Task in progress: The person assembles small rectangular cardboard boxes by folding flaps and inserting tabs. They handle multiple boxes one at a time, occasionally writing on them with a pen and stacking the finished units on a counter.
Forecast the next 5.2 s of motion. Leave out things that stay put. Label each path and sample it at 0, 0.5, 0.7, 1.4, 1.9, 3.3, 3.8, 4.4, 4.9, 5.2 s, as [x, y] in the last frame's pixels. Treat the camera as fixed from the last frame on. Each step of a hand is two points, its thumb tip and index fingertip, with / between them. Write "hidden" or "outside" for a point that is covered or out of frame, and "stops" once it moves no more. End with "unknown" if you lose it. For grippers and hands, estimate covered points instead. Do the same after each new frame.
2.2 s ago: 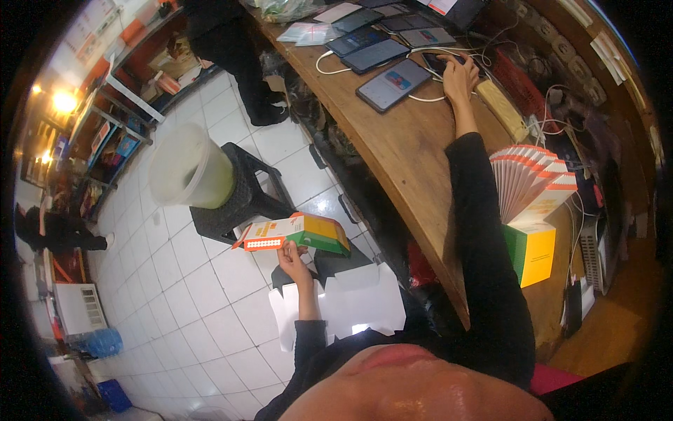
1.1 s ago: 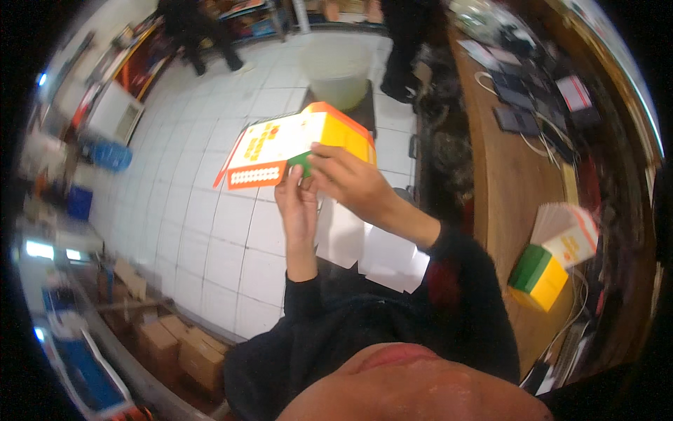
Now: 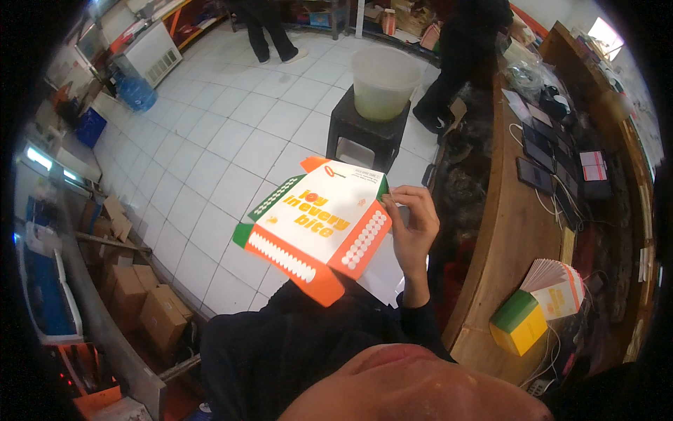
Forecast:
orange, green and yellow printed cardboard box: [321, 221] [340, 225] [389, 226] [434, 218] [422, 218] [357, 220] [357, 226] [382, 239] [393, 248] [400, 202]
left hand: [358, 218]/[355, 197] [363, 219]/[355, 199] [358, 197]/[347, 177] [394, 238]/[410, 210] [398, 232]/[402, 225] [389, 251]/[388, 243] [382, 261]/[385, 253] [373, 241]/[373, 233] [398, 239]/[396, 219] [390, 225]/[385, 213]
right hand: [387, 203]/[390, 196] [391, 211]/[395, 200] [422, 216]/[426, 205] [408, 217]/[418, 211] [402, 238]/[406, 225] [384, 256]/[387, 251] [380, 261]/[380, 258] [404, 246]/[425, 237] [411, 223]/[423, 209] [403, 229]/[413, 221]

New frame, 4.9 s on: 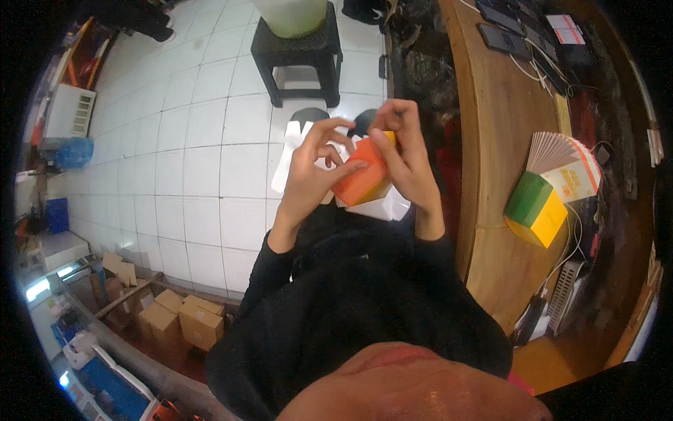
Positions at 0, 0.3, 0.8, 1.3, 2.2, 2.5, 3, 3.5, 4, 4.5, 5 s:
orange, green and yellow printed cardboard box: [363, 174] [349, 117] [318, 136] [308, 143] [296, 136] [305, 137] [313, 144] [331, 120] [330, 125] [344, 151] [339, 192]
left hand: [364, 160]/[354, 138] [348, 150]/[336, 136] [327, 152]/[319, 129] [332, 153]/[308, 125] [332, 148]/[313, 119] [323, 146]/[311, 126] [248, 144]/[261, 148] [329, 143]/[315, 144] [320, 155]/[315, 154] [320, 171]/[320, 172] [299, 156]/[305, 146]
right hand: [372, 137]/[381, 115] [365, 147]/[374, 135] [340, 158]/[346, 137] [335, 154]/[335, 139] [340, 152]/[337, 138] [341, 159]/[324, 148] [344, 166]/[339, 151] [342, 158]/[344, 146] [333, 166]/[328, 149] [331, 173]/[331, 158] [347, 217]/[341, 186]

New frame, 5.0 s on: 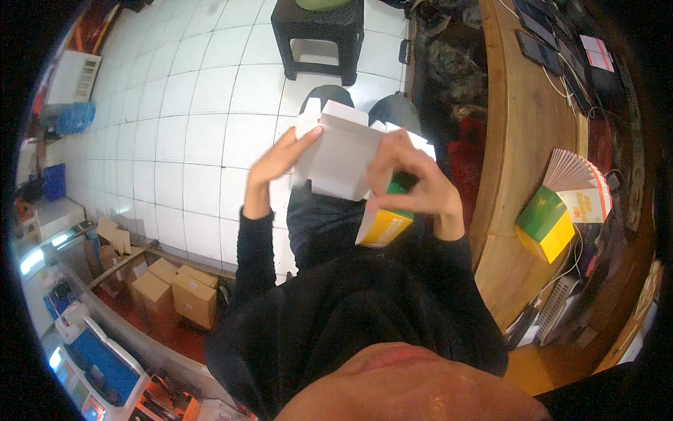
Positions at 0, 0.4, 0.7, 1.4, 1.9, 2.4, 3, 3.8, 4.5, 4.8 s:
orange, green and yellow printed cardboard box: [363, 179] [365, 183] [366, 178] [365, 220] [361, 187] [343, 195] [353, 195] [352, 187] [354, 224] [360, 208]
left hand: [322, 135]/[328, 125] [342, 150]/[343, 134] [352, 154]/[363, 141] [355, 183]/[349, 172] [310, 142]/[306, 142] [328, 198]/[325, 180] [318, 186]/[323, 185] [322, 189]/[322, 188] [332, 202]/[336, 202] [336, 192]/[336, 176]
right hand: [373, 209]/[370, 176] [369, 133]/[371, 129] [371, 144]/[371, 136] [363, 184]/[364, 177] [332, 221]/[320, 204] [360, 205]/[366, 196] [344, 199]/[343, 189] [341, 207]/[343, 195] [339, 218]/[336, 201] [350, 200]/[349, 192]

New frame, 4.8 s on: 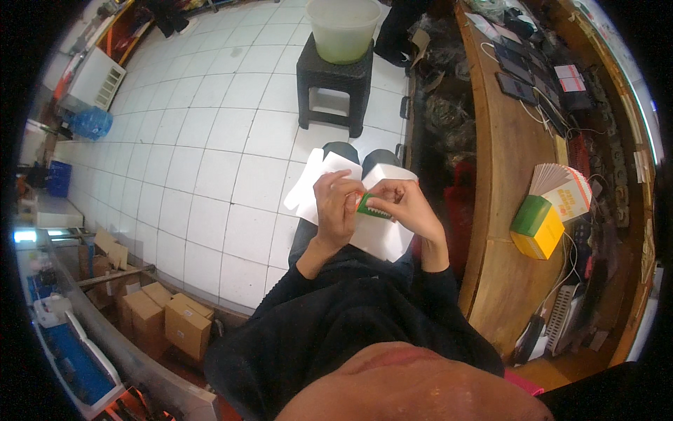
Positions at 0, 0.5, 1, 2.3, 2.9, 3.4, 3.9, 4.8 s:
orange, green and yellow printed cardboard box: [379, 210] [353, 184] [360, 208] [540, 201] [531, 180] [529, 185] [534, 186] [537, 193]
orange, green and yellow printed cardboard box: hidden hidden hidden [350, 199] [350, 199] [350, 199] [354, 197] [356, 95]
stack of nested folded boxes: [550, 208] [550, 208] [550, 208] [535, 188] [523, 173] [523, 174] [526, 174] [529, 175]
left hand: [359, 196]/[359, 183] [313, 174]/[313, 151] [334, 166]/[348, 154] [555, 195]/[553, 174] [549, 151]/[551, 122] [500, 155]/[504, 121] [418, 234]/[415, 200] [345, 163]/[333, 129]
right hand: [370, 203]/[369, 199] [364, 202]/[352, 191] [368, 181]/[364, 177] [518, 218]/[543, 191] [514, 210]/[535, 186] [519, 171]/[535, 174] [524, 171]/[531, 169] [407, 164]/[404, 155]

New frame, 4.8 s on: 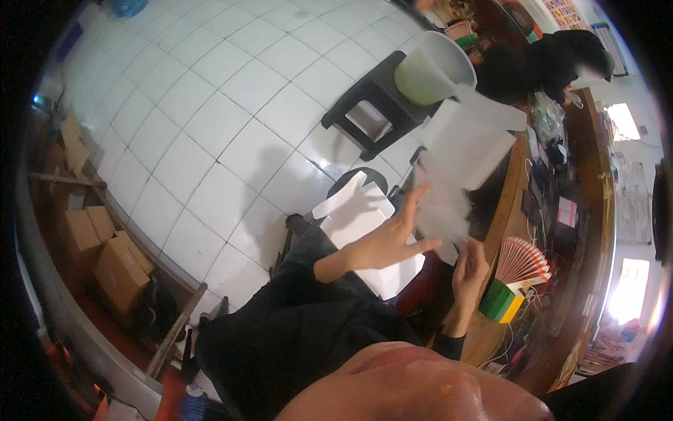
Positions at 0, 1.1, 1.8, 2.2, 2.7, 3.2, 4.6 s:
orange, green and yellow printed cardboard box: [457, 174] [384, 196] [380, 216] [376, 230] [440, 264] [456, 241] [385, 232]
left hand: [437, 235]/[430, 192] [428, 239]/[431, 224] [414, 255]/[417, 237] [411, 256]/[414, 236] [425, 226]/[436, 195] [430, 248]/[458, 233] [405, 253]/[404, 249]
right hand: [459, 247]/[460, 239] [446, 240]/[456, 243] [447, 248]/[454, 241] [434, 238]/[442, 231] [451, 241]/[460, 233] [431, 242]/[436, 232] [409, 269]/[417, 263]

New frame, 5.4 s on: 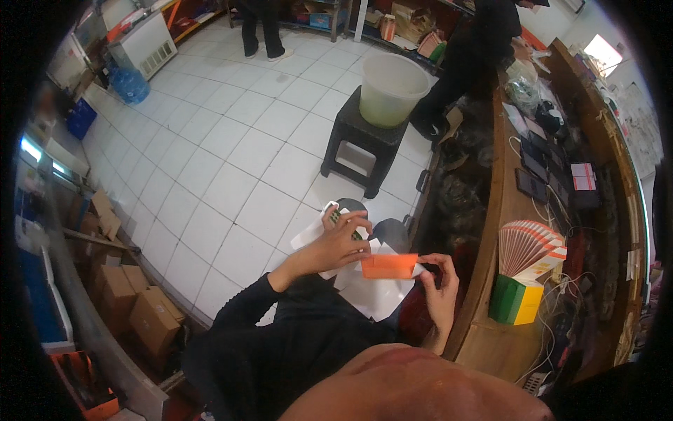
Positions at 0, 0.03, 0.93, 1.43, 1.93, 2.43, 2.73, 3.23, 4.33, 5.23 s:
orange, green and yellow printed cardboard box: [370, 253] [372, 251] [379, 270] [375, 233] [354, 232] [349, 225] [363, 232] [362, 222] [369, 199] [399, 259]
left hand: [367, 262]/[363, 260] [366, 257]/[361, 256] [385, 265]/[385, 251] [381, 232]/[381, 216] [385, 240]/[378, 215] [380, 243]/[378, 216] [383, 247]/[379, 224] [382, 239]/[383, 216] [368, 223]/[371, 203] [381, 251]/[368, 244]
right hand: [419, 268]/[425, 261] [421, 267]/[424, 263] [397, 255]/[411, 246] [380, 247]/[396, 236] [388, 239]/[388, 230] [381, 245]/[383, 236] [392, 249]/[397, 241] [392, 242]/[397, 236] [387, 257]/[381, 233] [391, 264]/[399, 257]

